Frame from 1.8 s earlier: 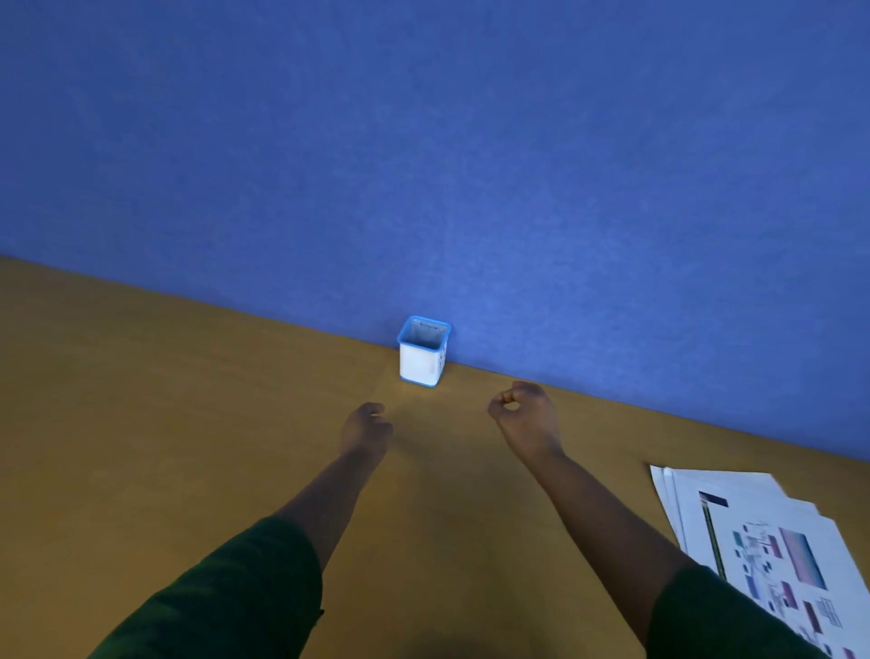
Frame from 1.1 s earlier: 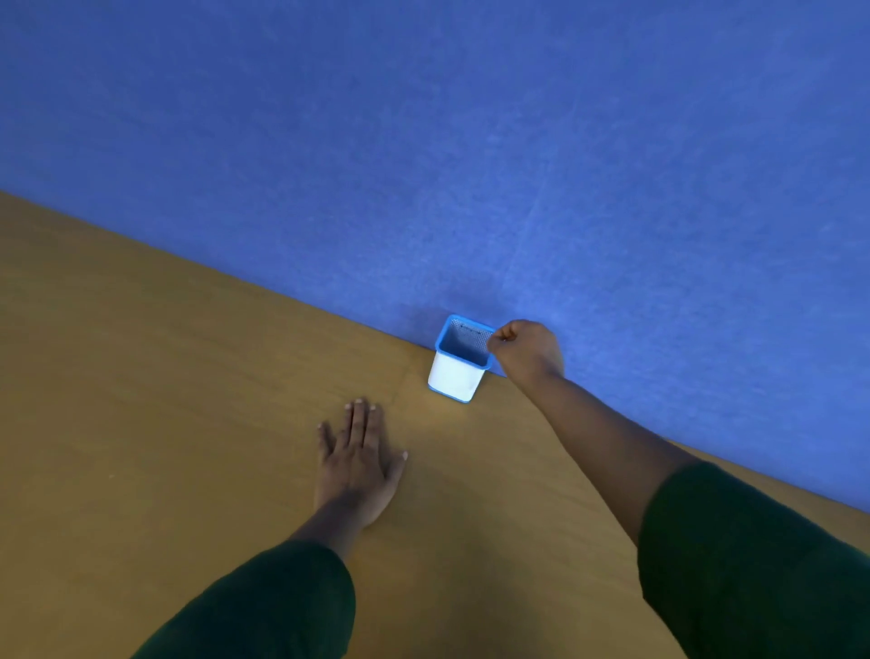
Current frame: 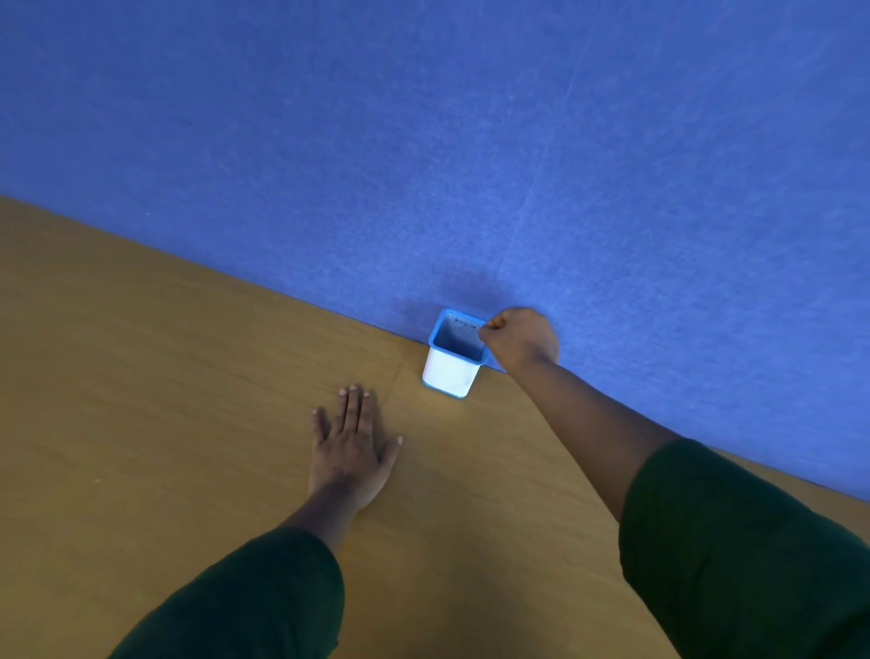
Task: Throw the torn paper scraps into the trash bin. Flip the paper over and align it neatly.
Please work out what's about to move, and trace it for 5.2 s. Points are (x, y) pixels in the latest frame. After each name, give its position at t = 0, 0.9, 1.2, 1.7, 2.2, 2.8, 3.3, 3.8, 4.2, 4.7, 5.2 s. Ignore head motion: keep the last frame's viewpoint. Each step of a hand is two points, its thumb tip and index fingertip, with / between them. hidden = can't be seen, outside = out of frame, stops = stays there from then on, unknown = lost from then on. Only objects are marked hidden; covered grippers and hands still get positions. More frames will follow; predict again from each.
left hand: (396, 429)/(363, 384) (512, 509)/(490, 452) (606, 568)/(579, 506) outside/(750, 614) outside/(770, 654) outside outside outside outside outside outside
right hand: (490, 332)/(492, 342) (616, 485)/(621, 467) (745, 582)/(740, 553) outside outside outside outside outside outside outside outside

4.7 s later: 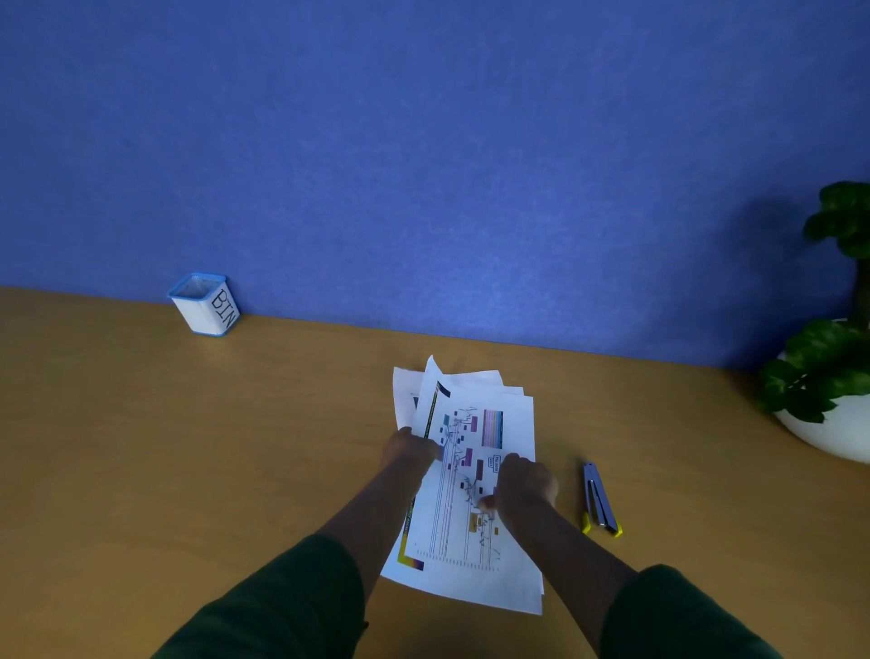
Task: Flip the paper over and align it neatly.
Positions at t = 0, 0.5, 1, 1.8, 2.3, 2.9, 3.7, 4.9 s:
stack of printed paper sheets: (466, 482) (463, 483) (439, 386) (446, 414) (446, 468) (452, 408) (456, 402) (449, 366)
left hand: (441, 454)/(426, 442) (423, 450)/(426, 431) (409, 396)/(403, 389) (384, 414)/(380, 407) (359, 469)/(352, 467) (347, 419)/(359, 405) (352, 412)/(362, 397) (378, 401)/(378, 389)
right hand: (480, 499)/(504, 476) (477, 502)/(510, 479) (508, 418)/(554, 432) (492, 450)/(499, 444) (509, 489)/(517, 478) (507, 439)/(517, 416) (519, 429)/(524, 403) (500, 397)/(567, 418)

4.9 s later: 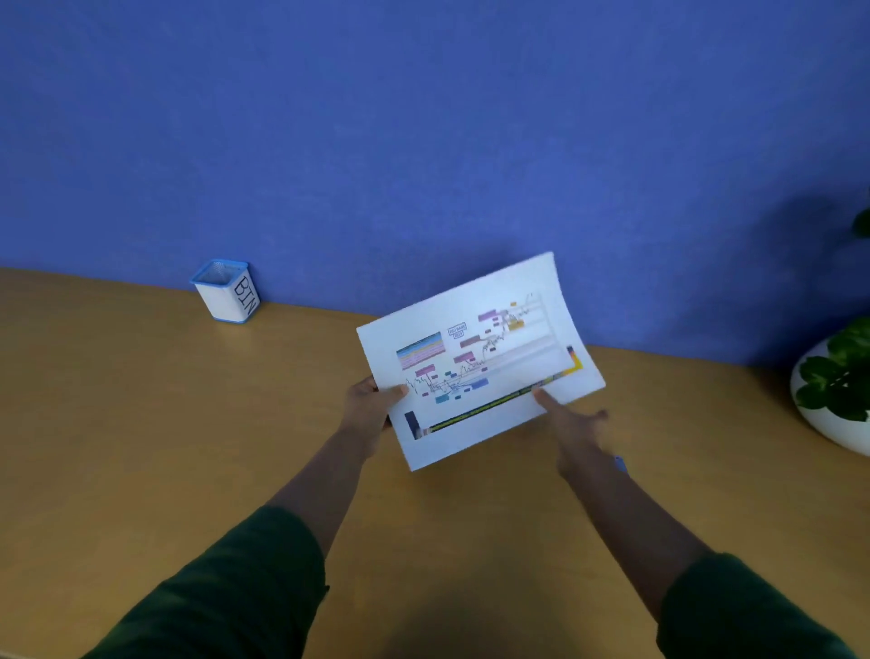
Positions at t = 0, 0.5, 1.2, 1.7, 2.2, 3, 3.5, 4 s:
stack of printed paper sheets: (478, 357) (498, 333) (470, 370) (473, 371) (478, 361) (504, 405) (504, 415) (497, 410)
left hand: (408, 391)/(408, 379) (407, 394)/(402, 383) (424, 408)/(424, 385) (425, 413)/(423, 389) (427, 391)/(425, 375) (485, 492)/(480, 478) (460, 495)/(457, 481) (440, 488)/(434, 476)
right hand: (530, 390)/(595, 412) (508, 400)/(510, 391) (515, 423)/(512, 408) (518, 434)/(514, 420) (515, 440)/(512, 427) (488, 468)/(492, 462) (465, 489)/(474, 486) (507, 454)/(528, 464)

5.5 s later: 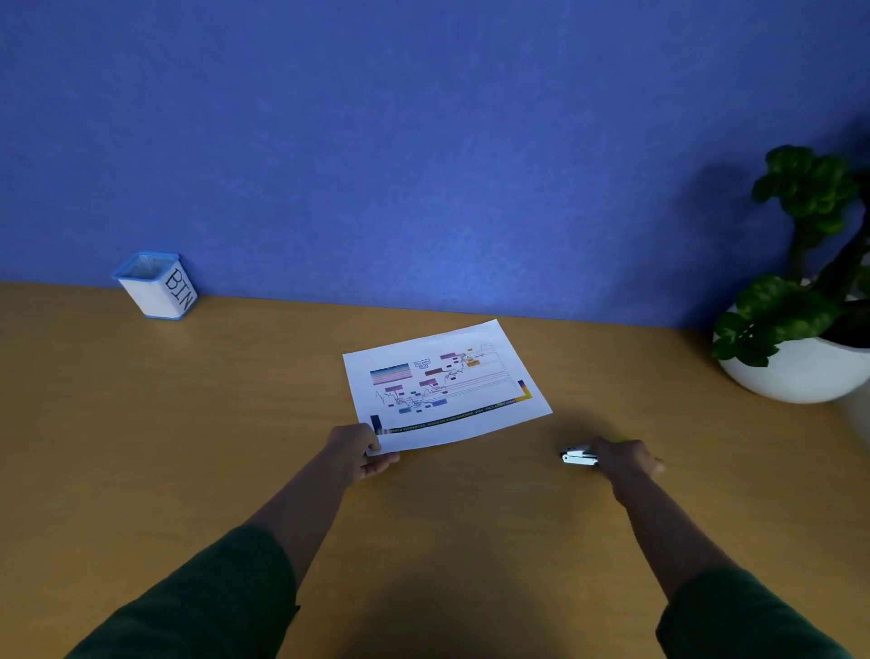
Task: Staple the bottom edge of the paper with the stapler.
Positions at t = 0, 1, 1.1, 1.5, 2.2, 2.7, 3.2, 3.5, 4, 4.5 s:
stack of printed paper sheets: (444, 385) (461, 367) (458, 369) (454, 404) (445, 394) (457, 395) (465, 391) stops
blue and yellow stapler: (587, 457) (580, 464) (580, 464) (580, 464) (580, 464) (580, 464) (577, 485) (509, 433) (482, 435) (473, 485)
left hand: (373, 454)/(377, 435) (356, 439)/(366, 418) (355, 431)/(361, 414) (344, 452)/(351, 448) (358, 452)/(352, 443) (388, 464)/(382, 455) (406, 454)/(398, 444) (407, 453)/(400, 446) (408, 454)/(401, 446) (414, 455)/(408, 445)
right hand: (595, 444)/(612, 455) (533, 407)/(532, 391) (530, 405)/(530, 385) (522, 426)/(524, 408) (523, 412)/(529, 403) (583, 439)/(621, 432) (586, 459)/(603, 446) (513, 424)/(500, 403) (456, 422)/(470, 428) (466, 443)/(459, 472)

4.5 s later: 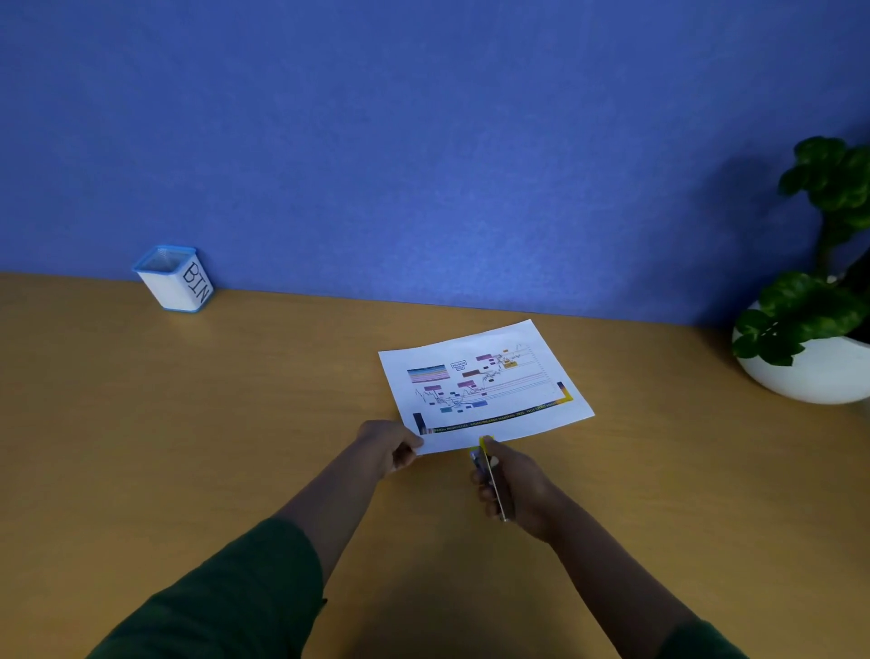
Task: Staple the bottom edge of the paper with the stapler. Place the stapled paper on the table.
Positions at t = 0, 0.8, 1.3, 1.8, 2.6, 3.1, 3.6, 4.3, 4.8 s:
stack of printed paper sheets: (481, 386) (482, 386) (481, 386) (483, 386) (481, 389) (484, 386) (488, 382) (507, 372) (572, 402)
blue and yellow stapler: (491, 480) (448, 473) (447, 474) (460, 474) (665, 445) (687, 466) (710, 487) stops
right hand: (479, 438)/(472, 466) (432, 433)/(430, 461) (434, 434)/(429, 450) (446, 433)/(438, 459) (650, 447)/(672, 457) unknown

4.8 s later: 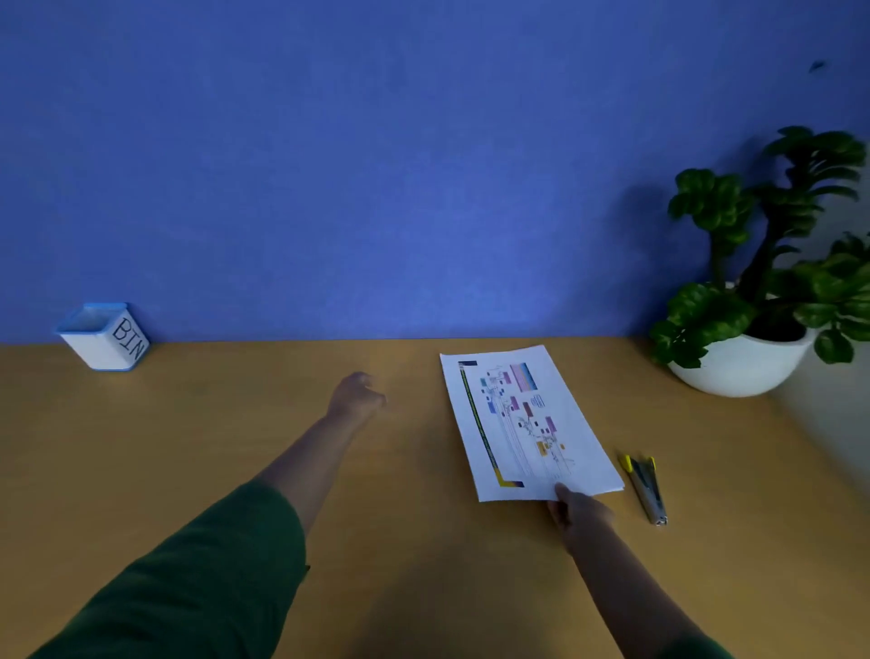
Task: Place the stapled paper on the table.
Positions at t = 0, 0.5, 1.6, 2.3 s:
stack of printed paper sheets: (523, 421) (524, 409) (514, 404) (514, 404)
left hand: (385, 400)/(373, 384) (388, 423)/(380, 410) (383, 430)/(383, 423) (426, 435)/(421, 433)
right hand: (551, 487)/(564, 495) (548, 466)/(556, 475) (600, 478)/(607, 488) (632, 454)/(648, 480)

